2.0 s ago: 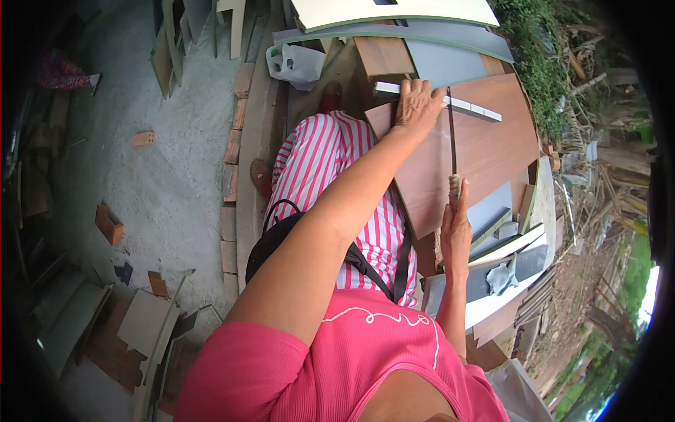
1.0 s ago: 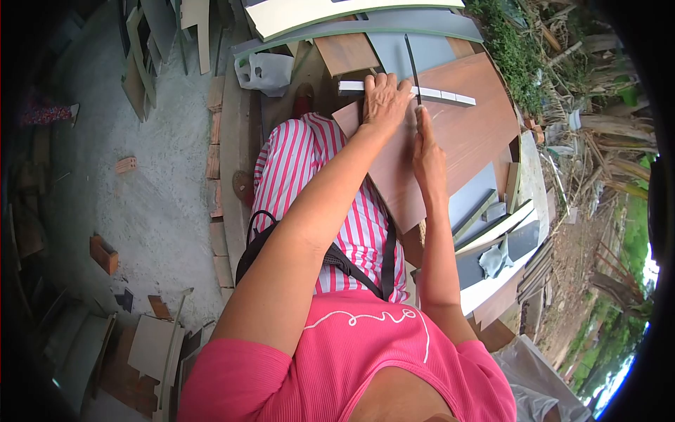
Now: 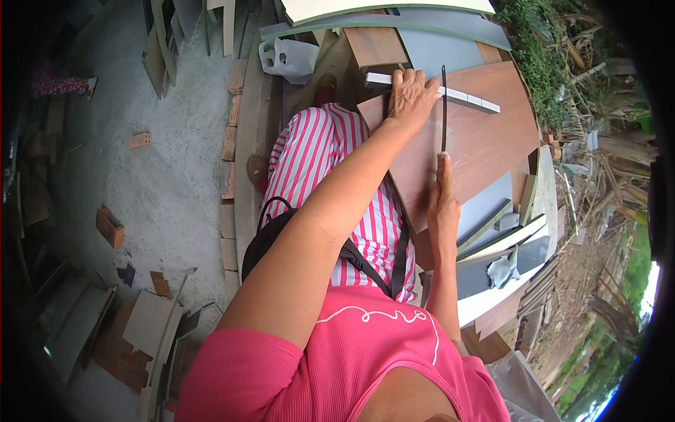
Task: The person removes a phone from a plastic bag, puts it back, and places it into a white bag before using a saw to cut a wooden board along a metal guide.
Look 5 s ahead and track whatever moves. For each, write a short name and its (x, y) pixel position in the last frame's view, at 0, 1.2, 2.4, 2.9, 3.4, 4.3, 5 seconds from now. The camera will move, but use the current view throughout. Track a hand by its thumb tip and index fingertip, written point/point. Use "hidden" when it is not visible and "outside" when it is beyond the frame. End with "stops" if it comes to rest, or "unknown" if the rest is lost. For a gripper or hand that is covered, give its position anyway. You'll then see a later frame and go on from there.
hacksaw blade with wrapped handle: (444, 124) (441, 70) (443, 144) (444, 98) (443, 80) (447, 137) (444, 122)
right hand: (439, 184)/(450, 155) (441, 127)/(448, 103) (435, 203)/(447, 176) (439, 154)/(449, 129) (442, 134)/(451, 109) (439, 195)/(453, 168) (437, 179)/(447, 152)

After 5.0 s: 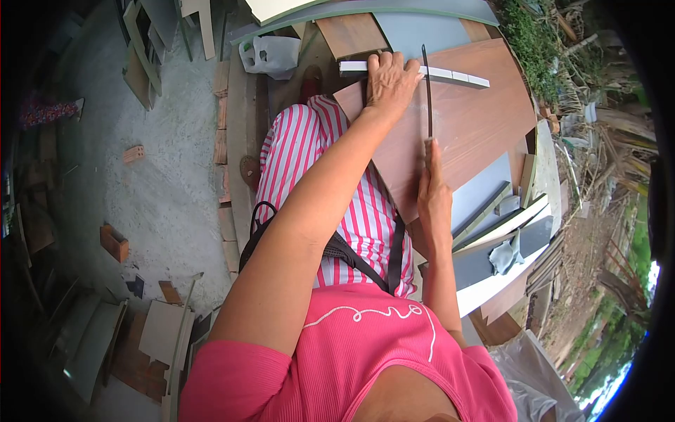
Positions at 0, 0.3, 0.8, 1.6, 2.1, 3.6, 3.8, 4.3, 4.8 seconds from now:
hacksaw blade with wrapped handle: (429, 108) (427, 119) (436, 137) (437, 138) (433, 75) (434, 81) (436, 138) (492, 77) (479, 149)
white marked wooden strip: (417, 70) (416, 65) (420, 81) (425, 89) (424, 88) (423, 88) (424, 88) (431, 89) (445, 90)
left hand: (420, 75)/(411, 68) (420, 70)/(410, 62) (423, 86)/(416, 79) (429, 93)/(421, 88) (427, 91)/(420, 86) (428, 92)/(420, 86) (429, 93)/(421, 88) (427, 97)/(422, 85) (399, 93)/(396, 77)
right hand: (427, 169)/(436, 139) (421, 182)/(432, 151) (431, 201)/(444, 174) (432, 194)/(445, 167) (433, 133)/(445, 107) (433, 141)/(444, 114) (434, 196)/(447, 168) (473, 151)/(493, 121) (460, 203)/(479, 180)

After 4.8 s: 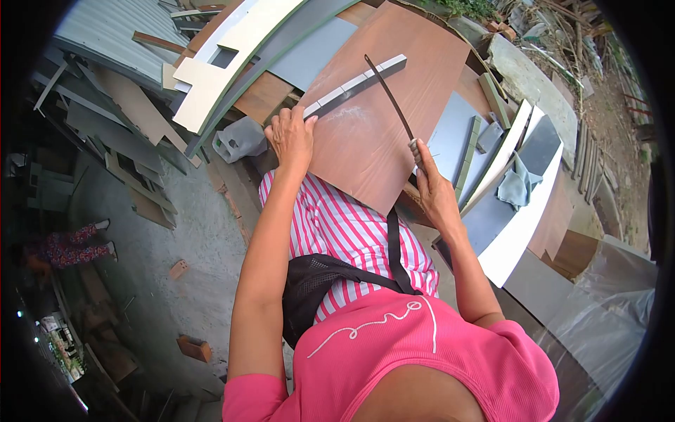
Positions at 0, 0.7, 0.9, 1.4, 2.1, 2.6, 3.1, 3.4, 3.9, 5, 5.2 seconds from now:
hacksaw blade with wrapped handle: (401, 114) (371, 112) (373, 115) (336, 69) (335, 70) (359, 99) (372, 119) (346, 83) (377, 128) (326, 70) (340, 87)
white marked wooden strip: (346, 89) (363, 76) (362, 77) (364, 77) (361, 77) (364, 79) (362, 78) (362, 77) (357, 79) stops
left hand: (314, 119)/(303, 110) (343, 97)/(332, 89) stops
right hand: (418, 171)/(421, 139) (399, 167)/(397, 138) (400, 169)/(398, 140) (368, 112)/(361, 87) (364, 110)/(358, 85) (387, 148)/(382, 120) (399, 173)/(395, 142) (376, 131)/(371, 102) (405, 183)/(400, 151) (361, 114)/(352, 85) (374, 134)/(365, 103)

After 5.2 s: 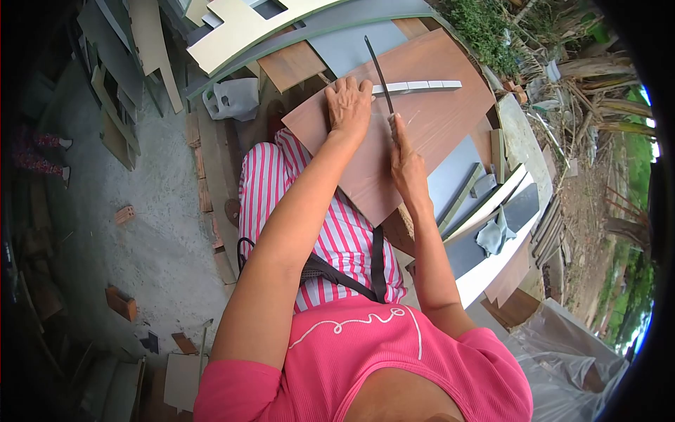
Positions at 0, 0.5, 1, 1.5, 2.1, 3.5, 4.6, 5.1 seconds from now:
hacksaw blade with wrapped handle: (385, 90) (385, 88) (397, 138) (376, 70) (384, 95) (398, 138) (386, 76) (396, 130)
right hand: (396, 147)/(402, 116) (397, 145)/(402, 115) (405, 196)/(412, 167) (392, 128)/(396, 98) (398, 152)/(402, 122) (408, 197)/(413, 166) (395, 131)/(401, 99) (403, 170)/(405, 143)

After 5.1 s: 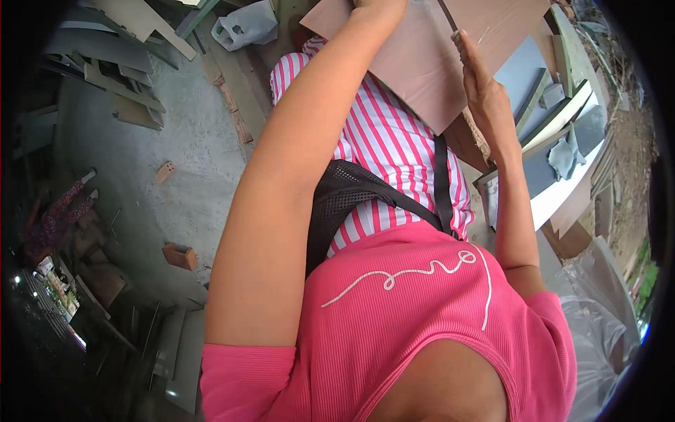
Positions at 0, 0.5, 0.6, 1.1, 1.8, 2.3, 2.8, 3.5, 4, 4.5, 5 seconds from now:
hacksaw blade with wrapped handle: (448, 16) (442, 7) (447, 18) outside outside outside outside outside (447, 29) outside outside
right hand: (466, 66)/(463, 32) (457, 45)/(454, 13) (465, 71)/(463, 37) (446, 25)/outside (447, 36)/(440, 2) (441, 31)/outside (440, 24)/outside (448, 42)/(442, 9) (465, 100)/(469, 63) (431, 6)/outside (453, 59)/(453, 23)

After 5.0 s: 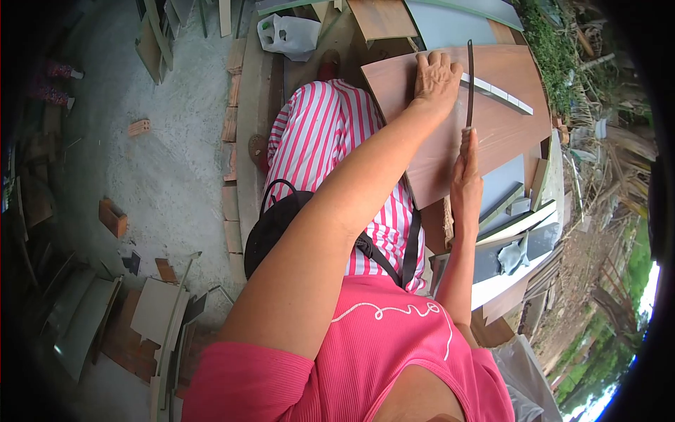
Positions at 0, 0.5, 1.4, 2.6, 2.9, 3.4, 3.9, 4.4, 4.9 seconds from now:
hacksaw blade with wrapped handle: (470, 100) (469, 114) (468, 133) (469, 53) (469, 110) (463, 45) (467, 125) (468, 77) (467, 68)
right hand: (463, 156)/(476, 130) (458, 173)/(473, 147) (453, 192)/(470, 165) (467, 105)/(479, 81) (458, 169)/(473, 142) (467, 98)/(477, 74) (457, 185)/(471, 156) (463, 133)/(476, 107) (464, 124)/(475, 97)

